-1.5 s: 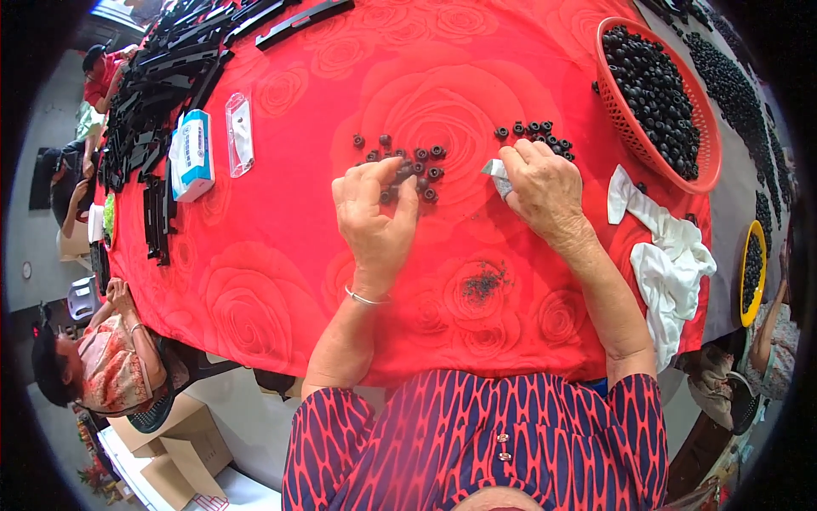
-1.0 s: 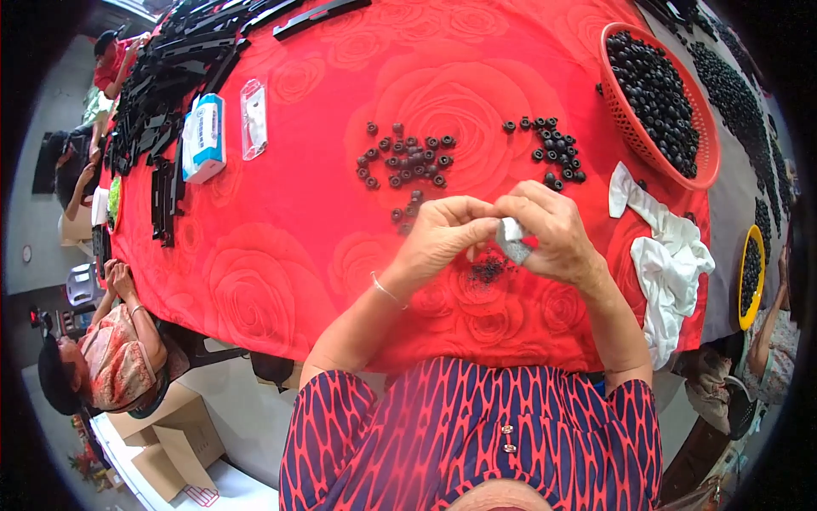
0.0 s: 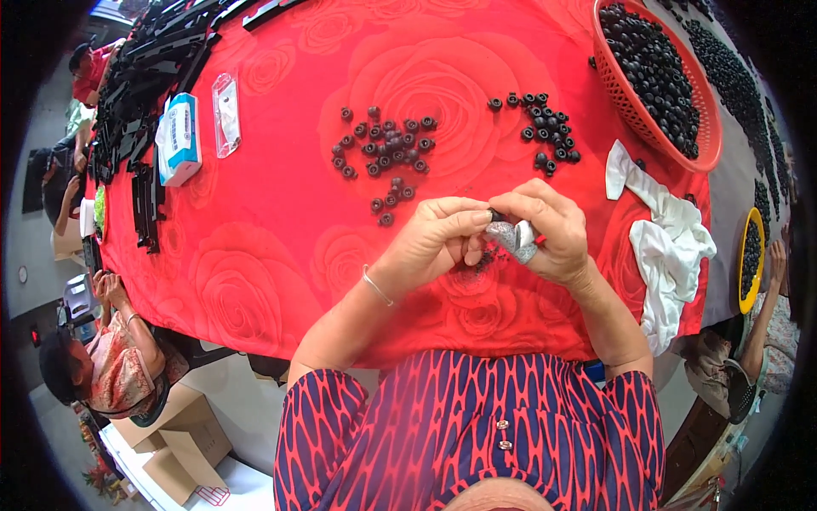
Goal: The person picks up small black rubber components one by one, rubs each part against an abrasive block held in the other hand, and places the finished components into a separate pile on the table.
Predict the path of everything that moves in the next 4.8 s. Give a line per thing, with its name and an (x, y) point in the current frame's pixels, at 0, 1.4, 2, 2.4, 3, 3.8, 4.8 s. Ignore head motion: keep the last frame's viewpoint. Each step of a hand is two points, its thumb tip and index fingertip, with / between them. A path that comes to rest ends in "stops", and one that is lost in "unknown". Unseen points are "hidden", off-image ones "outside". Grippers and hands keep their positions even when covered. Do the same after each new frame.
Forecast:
small blade with white wrapped handle: (523, 235) (501, 195) (500, 197) (499, 196) (499, 196) (497, 200) (495, 236)
small black rubber cap: (495, 215) (482, 205) (485, 205) (486, 204) (486, 205) (486, 210) (482, 204)
left hand: (479, 215)/(493, 213) (467, 210)/(480, 194) (473, 212)/(484, 196) (476, 210)/(486, 194) (470, 204)/(484, 199) (468, 205)/(486, 204) (469, 199)/(481, 200)
right hand: (496, 234)/(498, 203) (508, 214)/(507, 179) (509, 216)/(508, 183) (507, 214)/(506, 182) (507, 214)/(505, 184) (507, 214)/(501, 190) (489, 231)/(491, 199)

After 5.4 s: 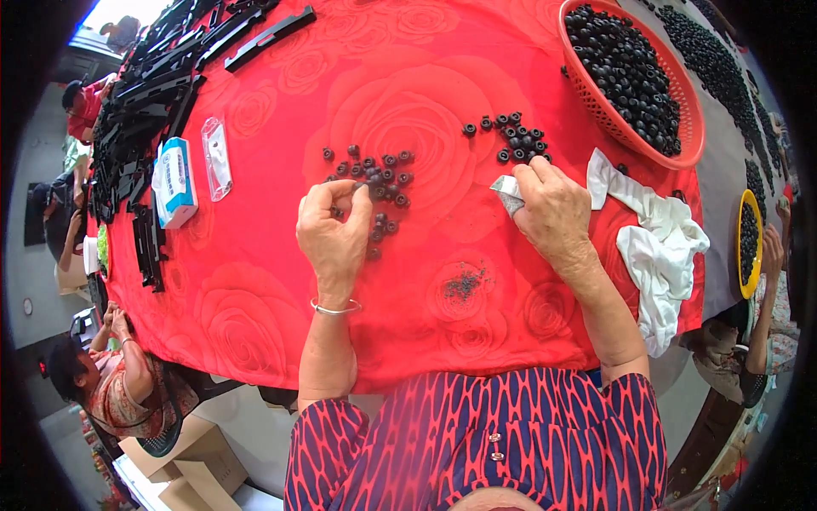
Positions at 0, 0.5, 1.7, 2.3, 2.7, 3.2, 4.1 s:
small blade with white wrapped handle: (502, 185) (489, 261) (487, 275) (484, 275) (488, 278) (496, 219) (474, 222)
small black rubber cap: (497, 208) (527, 187) stops
small black rubber cap: (360, 185) (469, 242) (471, 248) (469, 249) (469, 251) (451, 227) (458, 231)
left hand: (361, 194)/(350, 188) (453, 240)/(458, 225) (458, 245)/(470, 235) (455, 248)/(470, 236) (458, 247)/(470, 237) (440, 235)/(448, 218) (450, 241)/(453, 220)
right hand: (517, 190)/(526, 190) (469, 258)/(464, 225) (472, 265)/(471, 230) (470, 268)/(466, 229) (474, 270)/(469, 231) (485, 247)/(482, 201) (484, 241)/(474, 209)

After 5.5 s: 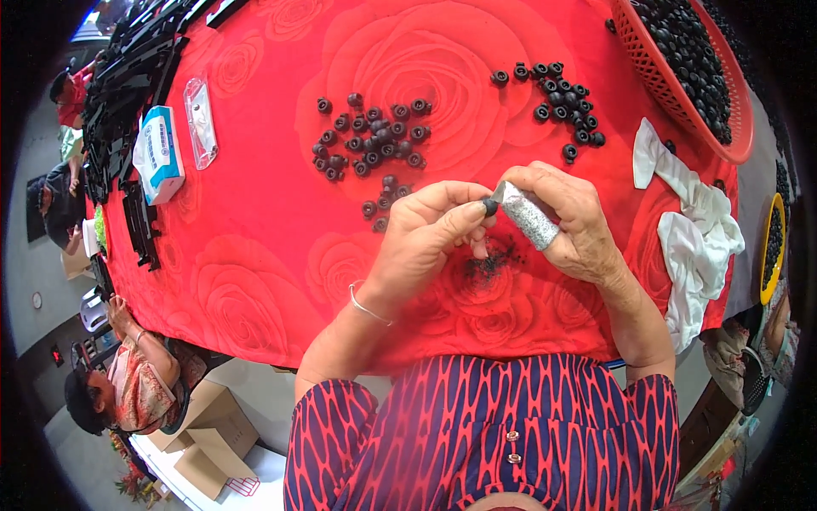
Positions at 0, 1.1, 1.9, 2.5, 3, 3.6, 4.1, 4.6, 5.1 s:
small blade with white wrapped handle: (506, 193) (511, 218) (531, 230) (539, 151) (520, 232) (522, 237) (534, 229) (513, 190) (510, 192)
small black rubber cap: (490, 206) (494, 209) (489, 201) (544, 168) (593, 139) stops
small black rubber cap: hidden hidden hidden (358, 141) (499, 207) (502, 218) (487, 198) stops
left hand: (474, 207)/(488, 194) (475, 206)/(490, 194) (474, 202)/(492, 193) (356, 142)/(342, 128) (479, 208)/(490, 190) (482, 209)/(500, 198) (472, 200)/(486, 185) stops
right hand: (517, 212)/(507, 180) (495, 230)/(497, 189) (508, 213)/(524, 193) (553, 158)/(553, 142) (495, 231)/(503, 193) (497, 237)/(496, 195) (503, 237)/(519, 198) (518, 210)/(515, 178) (517, 214)/(512, 179)

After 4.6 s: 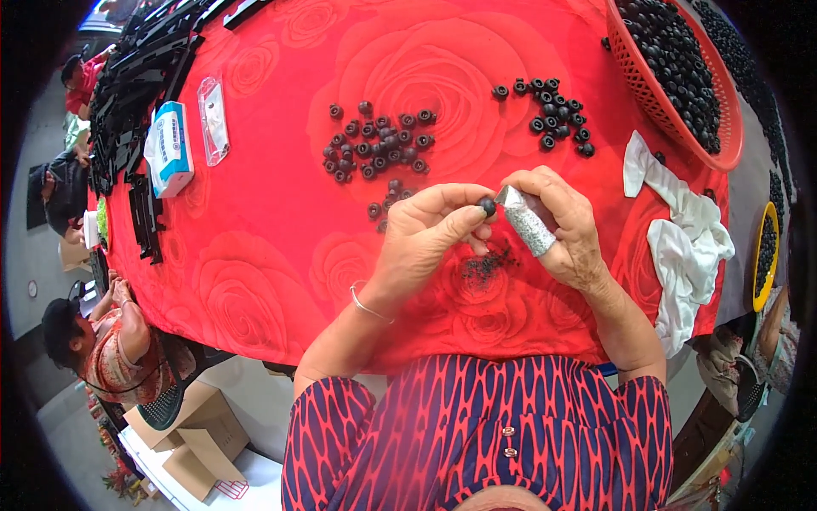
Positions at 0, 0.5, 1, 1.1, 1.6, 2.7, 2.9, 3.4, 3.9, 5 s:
small blade with white wrapped handle: (509, 197) (506, 199) (506, 200) (505, 202) (501, 222) (511, 253) (580, 154) (533, 167) (510, 257) (522, 260)
small black rubber cap: (486, 206) (487, 207) (488, 211) (487, 213) (486, 208) (484, 210) (577, 131) (508, 128) stops
small black rubber cap: hidden hidden hidden hidden hidden hidden hidden (367, 147) (497, 221) (492, 220)
left hand: (472, 211)/(485, 191) (470, 211)/(485, 196) (469, 212)/(486, 197) (469, 214)/(486, 199) (471, 211)/(487, 201) (464, 208)/(482, 199) (419, 177)/(423, 163) (364, 148)/(356, 135) (478, 212)/(491, 201) (476, 218)/(493, 208)
right hand: (513, 216)/(511, 186) (512, 219)/(508, 187) (512, 219)/(508, 189) (511, 220)/(507, 190) (507, 239)/(500, 214) (503, 230)/(511, 213) (575, 150)/(582, 128) (540, 169)/(543, 142) (496, 231)/(491, 199) (492, 243)/(504, 214)

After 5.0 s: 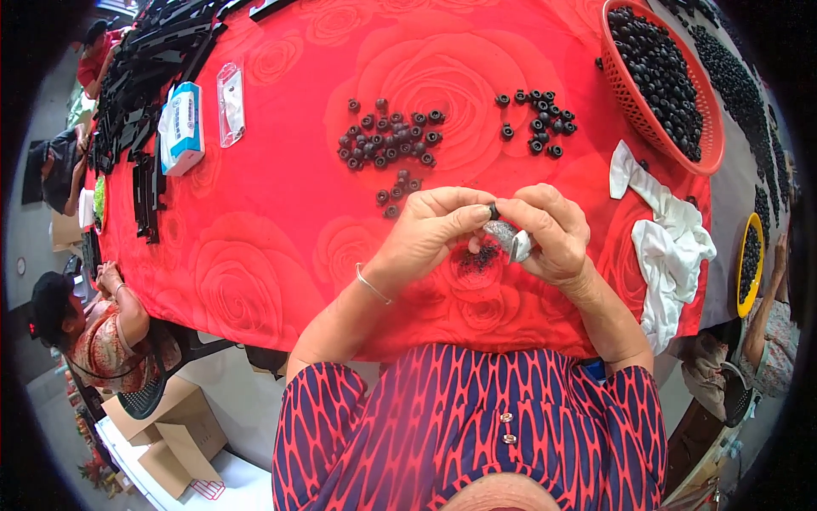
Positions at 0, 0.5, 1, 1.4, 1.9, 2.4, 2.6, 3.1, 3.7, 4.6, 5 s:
small blade with white wrapped handle: (520, 247) (510, 194) (507, 194) (507, 198) (506, 200) (505, 201) (504, 201) (522, 205) (511, 243) (506, 227) (519, 213)
small black rubber cap: (493, 211) (488, 207) (489, 209) (489, 212) (490, 213) (489, 214) (490, 214) (484, 208) (483, 208) (557, 150) (557, 150)
left hand: (478, 209)/(493, 202) (472, 208)/(489, 195) (473, 207)/(491, 195) (474, 210)/(490, 198) (474, 210)/(490, 200) (475, 209)/(490, 201) (474, 209)/(489, 201) (470, 203)/(482, 196) (472, 208)/(481, 201) (473, 202)/(480, 191) (470, 200)/(485, 194)
right hand: (492, 232)/(505, 204) (515, 211)/(512, 182) (514, 214)/(512, 181) (514, 218)/(510, 184) (514, 213)/(505, 184) (512, 217)/(507, 185) (513, 217)/(508, 186) (506, 226)/(510, 185) (497, 225)/(504, 202) (489, 224)/(491, 191) (498, 224)/(495, 190)

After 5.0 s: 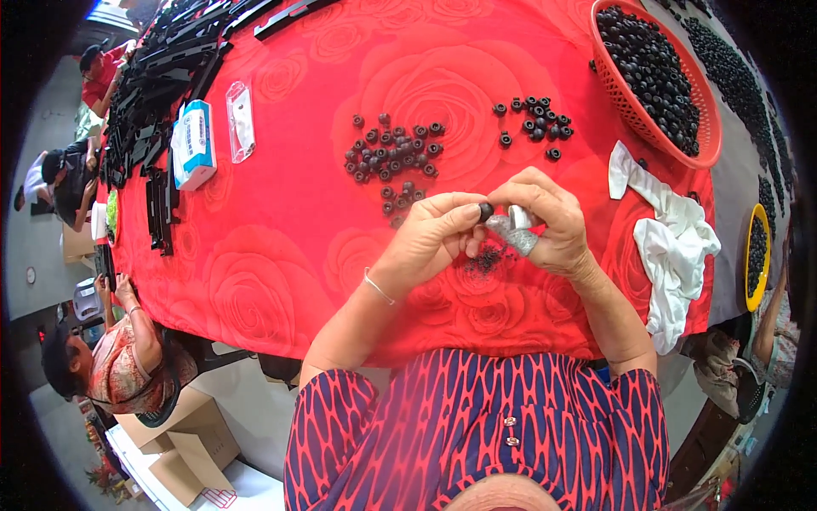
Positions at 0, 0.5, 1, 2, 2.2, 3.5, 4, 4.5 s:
small blade with white wrapped handle: (518, 217) (514, 243) (521, 203) (503, 203) (503, 198) (487, 198) (512, 177) (510, 226)
right hand: (499, 229)/(494, 196) (494, 237)/(493, 204) (503, 226)/(508, 188) (511, 220)/(504, 188) (511, 218)/(505, 184) (503, 210)/(500, 181) (516, 193)/(520, 164) (490, 236)/(491, 197)

